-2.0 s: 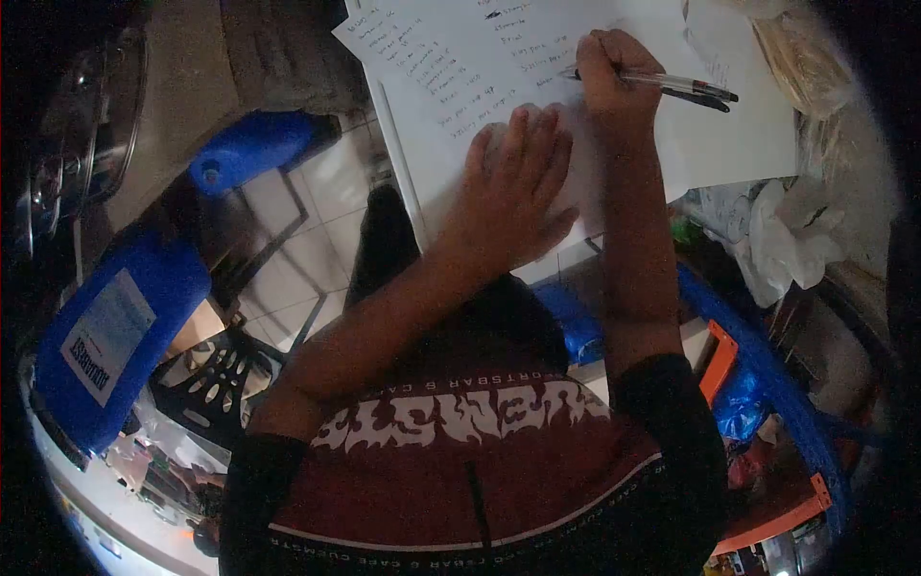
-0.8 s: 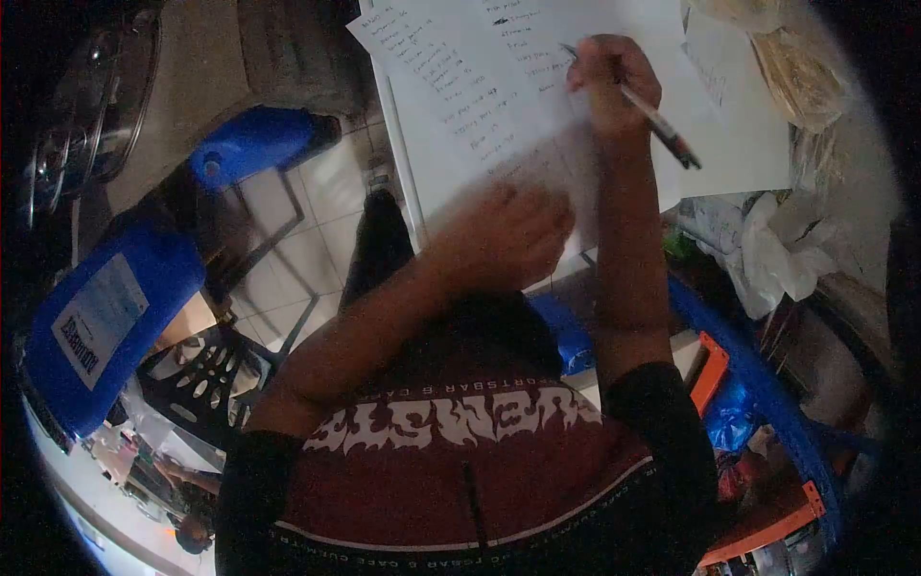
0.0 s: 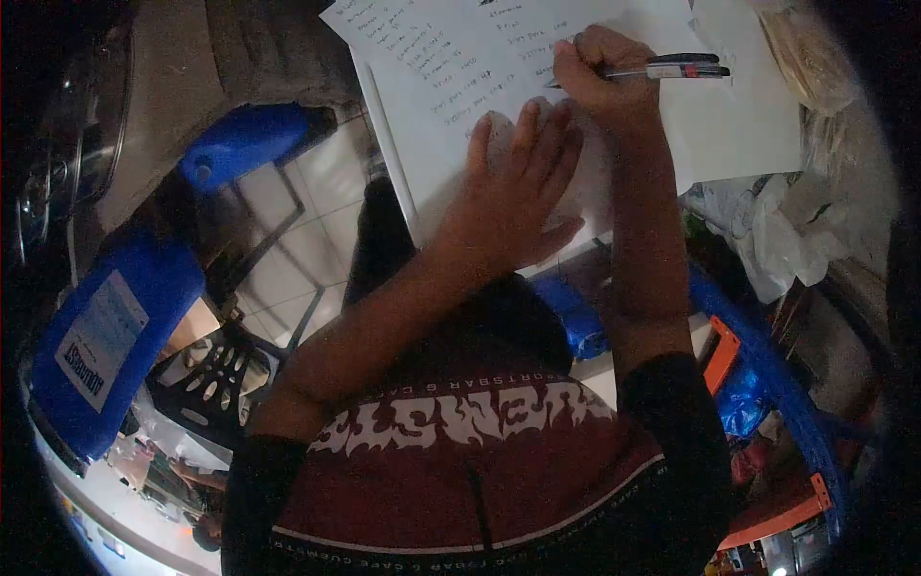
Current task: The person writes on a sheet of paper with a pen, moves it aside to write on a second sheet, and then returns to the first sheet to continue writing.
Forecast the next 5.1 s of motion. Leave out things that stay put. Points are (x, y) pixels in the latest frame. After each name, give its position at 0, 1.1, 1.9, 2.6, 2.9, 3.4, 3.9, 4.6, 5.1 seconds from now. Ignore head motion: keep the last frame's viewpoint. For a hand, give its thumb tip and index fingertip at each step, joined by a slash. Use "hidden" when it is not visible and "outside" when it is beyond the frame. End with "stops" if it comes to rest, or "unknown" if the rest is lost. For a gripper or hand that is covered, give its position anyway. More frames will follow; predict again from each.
two pens held together: (648, 69) (651, 72) (649, 75) (653, 72) (653, 74) (647, 73) (663, 75) (654, 50) (659, 63)
right hand: (551, 50)/(598, 76) (568, 48)/(599, 73) (569, 45)/(584, 67) (571, 47)/(584, 69) (573, 45)/(588, 66) (564, 47)/(598, 72) (590, 40)/(606, 64) (569, 28)/(601, 58) (600, 50)/(621, 67)

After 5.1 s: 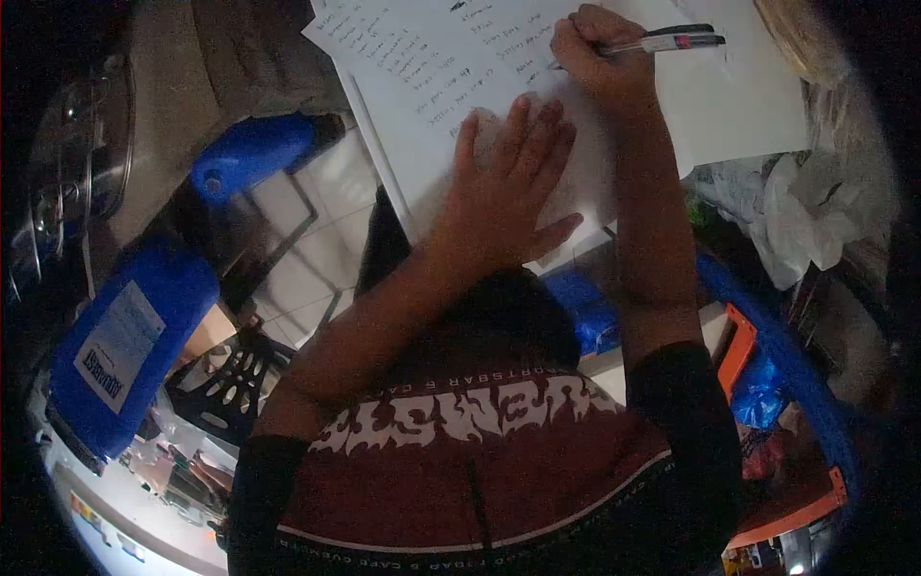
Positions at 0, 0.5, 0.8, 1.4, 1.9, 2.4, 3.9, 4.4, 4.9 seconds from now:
two pens held together: (643, 43) (637, 43) (637, 44) (674, 80) (676, 87) (670, 92) (634, 61) stops
white sheet with long handwritten lists: (436, 89) (433, 87) (437, 91) (444, 100) (453, 99) (472, 116) (452, 95) stops
right hand: (580, 36)/(606, 51) (557, 40)/(588, 59) (553, 36)/(590, 55) (637, 23)/(601, 44) (645, 23)/(603, 44) (635, 26)/(597, 44) (547, 56)/(587, 71) (571, 47)/(601, 66) (551, 51)/(585, 67)

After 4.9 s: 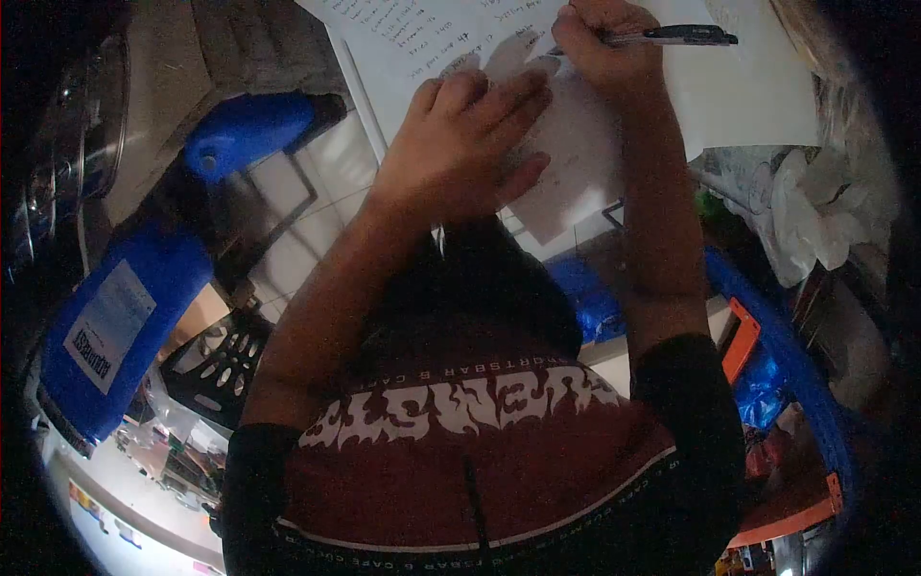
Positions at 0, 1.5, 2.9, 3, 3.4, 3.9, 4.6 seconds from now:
white sheet with a short handwritten column: (532, 32) (532, 32) (547, 55) (548, 55) (549, 55) (549, 53) (555, 50)
white sheet with long handwritten lists: (450, 60) (435, 42) (485, 118) (486, 117) (488, 115) stops
left hand: (530, 162)/(550, 99) (510, 123)/(521, 77) (485, 63)/(500, 9) stops
right hand: (555, 22)/(591, 39) outside/(597, 8) (608, 19)/(614, 37) (616, 18)/(622, 39) (590, 23)/(618, 40) (619, 32)/(630, 30) (587, 16)/(615, 33)

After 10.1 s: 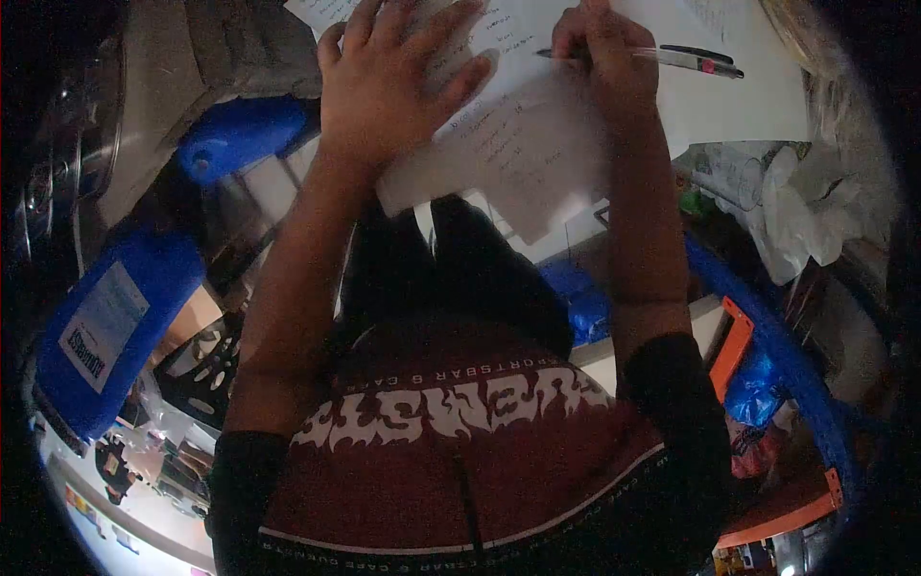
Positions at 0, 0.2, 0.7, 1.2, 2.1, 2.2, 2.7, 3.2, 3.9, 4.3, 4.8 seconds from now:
two pens held together: (651, 55) (630, 52) (623, 52) (624, 55) (631, 56) (630, 55) (632, 57) (629, 55) (638, 57) (639, 57) (631, 56)
right hand: (556, 15)/(563, 43) (532, 15)/(571, 48) (526, 28)/(569, 50) (533, 35)/(569, 55) (543, 33)/(577, 52) (547, 35)/(578, 51) (539, 42)/(577, 53) (540, 39)/(577, 56) (552, 30)/(580, 47) (556, 26)/(575, 46) (542, 47)/(581, 54)

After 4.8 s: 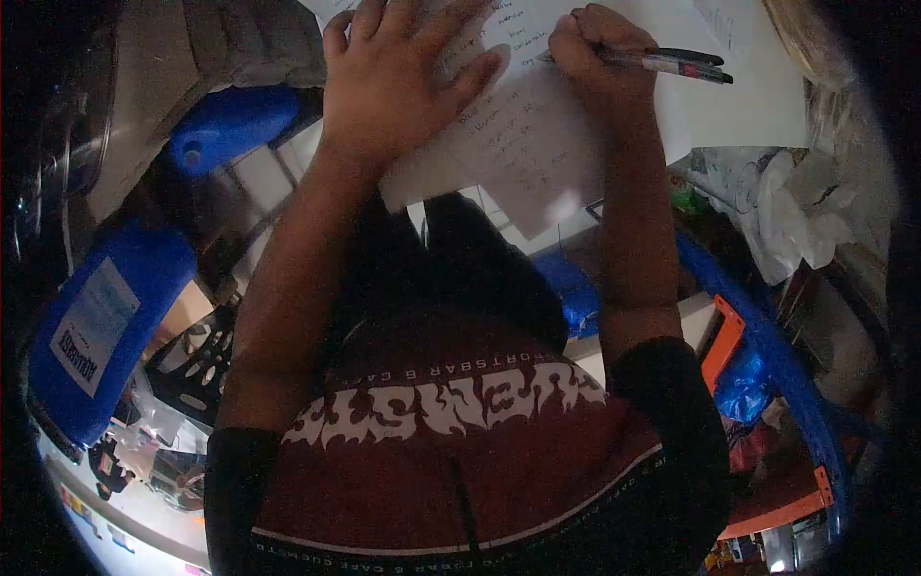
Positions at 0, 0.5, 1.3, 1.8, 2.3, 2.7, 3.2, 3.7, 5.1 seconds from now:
right hand: (552, 44)/(591, 54) (602, 14)/(613, 37) (567, 21)/(583, 41) (568, 24)/(595, 50) (593, 15)/(608, 38) (580, 22)/(601, 37) (563, 33)/(606, 47) (564, 17)/(590, 35) (574, 26)/(606, 37)

